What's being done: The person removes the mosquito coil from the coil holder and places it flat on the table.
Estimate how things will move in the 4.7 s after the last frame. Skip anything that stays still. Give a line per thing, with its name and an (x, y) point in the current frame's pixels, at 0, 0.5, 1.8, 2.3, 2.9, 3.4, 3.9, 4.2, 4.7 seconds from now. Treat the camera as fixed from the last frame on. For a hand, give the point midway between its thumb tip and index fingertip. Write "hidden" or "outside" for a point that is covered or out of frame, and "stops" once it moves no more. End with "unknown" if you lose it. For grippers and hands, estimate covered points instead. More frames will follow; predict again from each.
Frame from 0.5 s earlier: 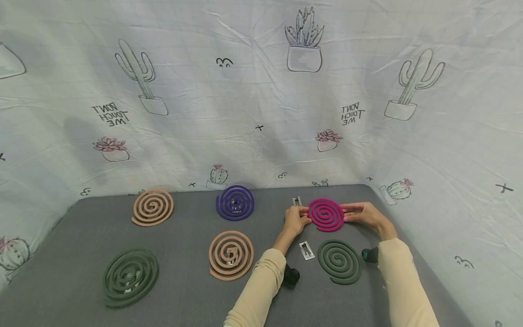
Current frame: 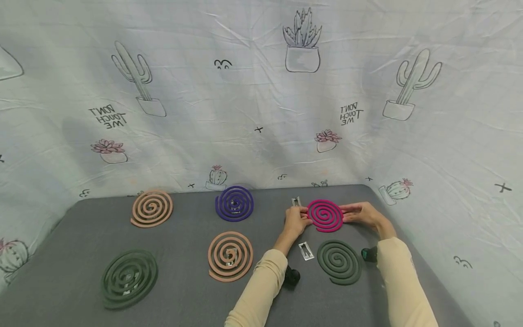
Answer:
left hand: (310, 215) (310, 217) (301, 214) (260, 240) (213, 253) (209, 256) stops
right hand: (338, 217) (341, 218) (339, 219) (309, 240) (274, 257) (253, 260) (246, 260) stops

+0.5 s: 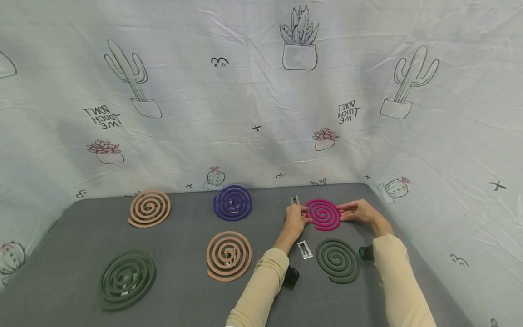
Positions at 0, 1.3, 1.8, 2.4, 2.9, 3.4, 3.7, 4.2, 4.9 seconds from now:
left hand: (308, 215) (299, 213) (258, 239) (212, 253) (208, 256) stops
right hand: (340, 216) (337, 218) (308, 238) (273, 257) (252, 259) (244, 259) stops

